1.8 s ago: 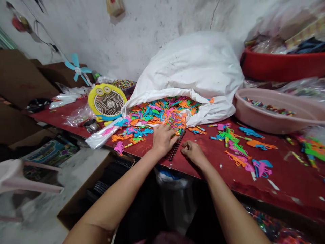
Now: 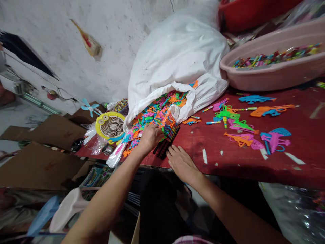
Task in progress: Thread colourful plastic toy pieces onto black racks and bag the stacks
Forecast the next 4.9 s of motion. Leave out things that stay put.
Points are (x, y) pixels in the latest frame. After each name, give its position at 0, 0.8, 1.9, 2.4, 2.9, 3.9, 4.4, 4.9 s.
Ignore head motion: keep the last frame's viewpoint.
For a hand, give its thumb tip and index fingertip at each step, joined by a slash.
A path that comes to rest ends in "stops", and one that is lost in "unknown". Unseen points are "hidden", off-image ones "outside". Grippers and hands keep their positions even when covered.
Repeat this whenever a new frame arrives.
black rack loaded with colourful toy guns: (166, 130) (167, 132) (167, 134) (180, 136) (181, 136) (181, 139) (183, 140) (176, 141)
orange and blue toy gun: (272, 110) (272, 110) (272, 110) (272, 110) (272, 110) (272, 110) (264, 112) (235, 146)
left hand: (163, 133)/(163, 136) (163, 131)/(161, 130) (174, 160)/(170, 151) (197, 166)/(191, 153) (197, 166)/(191, 154) (181, 132)/(175, 124) (188, 126)/(174, 128) (203, 164)/(203, 149)
right hand: (169, 159)/(166, 152) (170, 160)/(166, 153) (179, 147)/(177, 143) (188, 138)/(186, 136) (190, 138)/(191, 139) (193, 140)/(191, 138) (275, 115)/(266, 111) (238, 151)/(229, 139)

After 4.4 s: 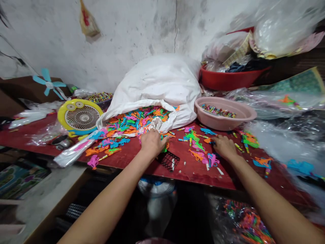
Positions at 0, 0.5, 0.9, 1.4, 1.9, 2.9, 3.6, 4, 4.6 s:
black rack loaded with colourful toy guns: (161, 147) (156, 147) (156, 147) (156, 147) (156, 148) (155, 149) stops
orange and blue toy gun: (211, 141) (194, 158) (185, 175) (181, 158) (180, 153) (171, 147) (170, 145) hidden hidden
left hand: (169, 137)/(157, 136) (174, 167)/(177, 156) (177, 185)/(179, 178) (165, 166)/(163, 157) (162, 151)/(156, 144) (162, 151)/(159, 148) (161, 152)/(159, 148) (169, 148)/(167, 146) (166, 148)/(166, 146)
right hand: (216, 144)/(212, 140) (196, 161)/(192, 153) (184, 171)/(181, 167) (174, 166)/(175, 171) (174, 160)/(178, 168) (167, 156)/(169, 159) (167, 156)/(168, 156) (166, 156)/(165, 158) (166, 159)/(166, 153)

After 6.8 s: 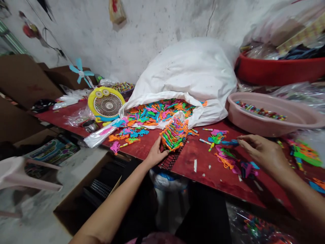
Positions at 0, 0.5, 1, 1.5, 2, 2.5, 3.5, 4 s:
blue toy gun: (230, 143) (197, 155) (190, 159) (192, 159) (197, 155) (206, 151) (211, 150) (200, 151)
left hand: (169, 150)/(164, 135) (181, 142)/(182, 135) (184, 140)/(181, 133) (184, 135)/(181, 137) (182, 135)/(185, 132) (185, 134)/(178, 135) (182, 134)/(179, 133) (183, 132)/(179, 136)
right hand: (239, 141)/(236, 140) (197, 145)/(200, 149) (198, 156)/(196, 157) (199, 165)/(196, 163) (203, 161)/(197, 157) (207, 157)/(203, 155) (212, 157)/(208, 153) (201, 157)/(199, 157)

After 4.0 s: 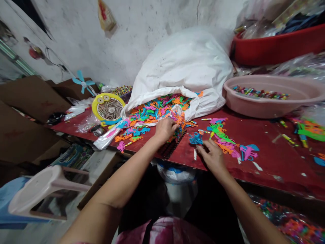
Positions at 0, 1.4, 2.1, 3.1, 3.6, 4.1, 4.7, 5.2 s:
black rack loaded with colourful toy guns: (175, 132) (169, 130) (167, 126) (169, 126) (170, 126) (167, 126) (167, 128) (166, 129)
blue toy gun: (196, 140) (180, 138) (175, 137) hidden hidden (174, 132) (179, 134) (182, 136)
left hand: (179, 124)/(176, 128) (173, 130)/(172, 132) (172, 140)/(168, 136) (169, 132)/(166, 133) (171, 132)/(169, 134) (166, 138)/(166, 137) (171, 157)/(170, 148) (170, 159)/(170, 150)
right hand: (198, 146)/(197, 146) (177, 143)/(181, 149) (175, 141)/(176, 142) unknown

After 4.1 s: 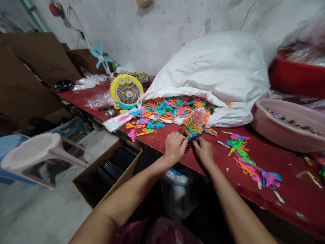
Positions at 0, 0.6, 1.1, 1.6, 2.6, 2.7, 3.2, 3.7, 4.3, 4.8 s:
blue toy gun: (193, 136) (199, 140) (204, 143) (203, 143) (201, 142) (202, 143) (204, 145) (197, 145) hidden hidden
left hand: (190, 142)/(188, 140) (187, 161)/(187, 152) (186, 163)/(187, 154) (186, 162)/(187, 155) (185, 161)/(187, 155) (185, 161)/(186, 155) (184, 162)/(186, 155) (185, 164)/(186, 157) (196, 140)/(194, 142) (194, 140)/(191, 140)

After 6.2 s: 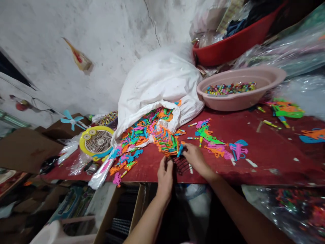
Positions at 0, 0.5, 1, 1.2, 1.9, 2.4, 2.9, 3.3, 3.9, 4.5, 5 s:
black rack loaded with colourful toy guns: (169, 146) (188, 146) (186, 146) (185, 147) (182, 155) (170, 158) (168, 157) (159, 160) (150, 162) (149, 164) (152, 164)
blue toy gun: (180, 150) (202, 143) (196, 137) (196, 138) (217, 133) (220, 134) (223, 135) stops
left hand: (172, 161)/(169, 155) (177, 150)/(170, 137) (184, 145)/(177, 133) (184, 148)/(176, 135) (175, 150)/(186, 136) (168, 172)/(162, 166) (175, 178)/(170, 166) (162, 175)/(161, 163) (152, 180)/(155, 167) (151, 182)/(154, 171) (152, 181)/(152, 175)
right hand: (184, 150)/(180, 149) (203, 147)/(196, 141) (193, 139)/(188, 136) (193, 139)/(187, 139) (218, 125)/(219, 125) (210, 140)/(207, 132) (189, 165)/(182, 160) (179, 169)/(176, 162) (176, 171)/(175, 166) (175, 174)/(171, 170) (176, 174)/(171, 170)

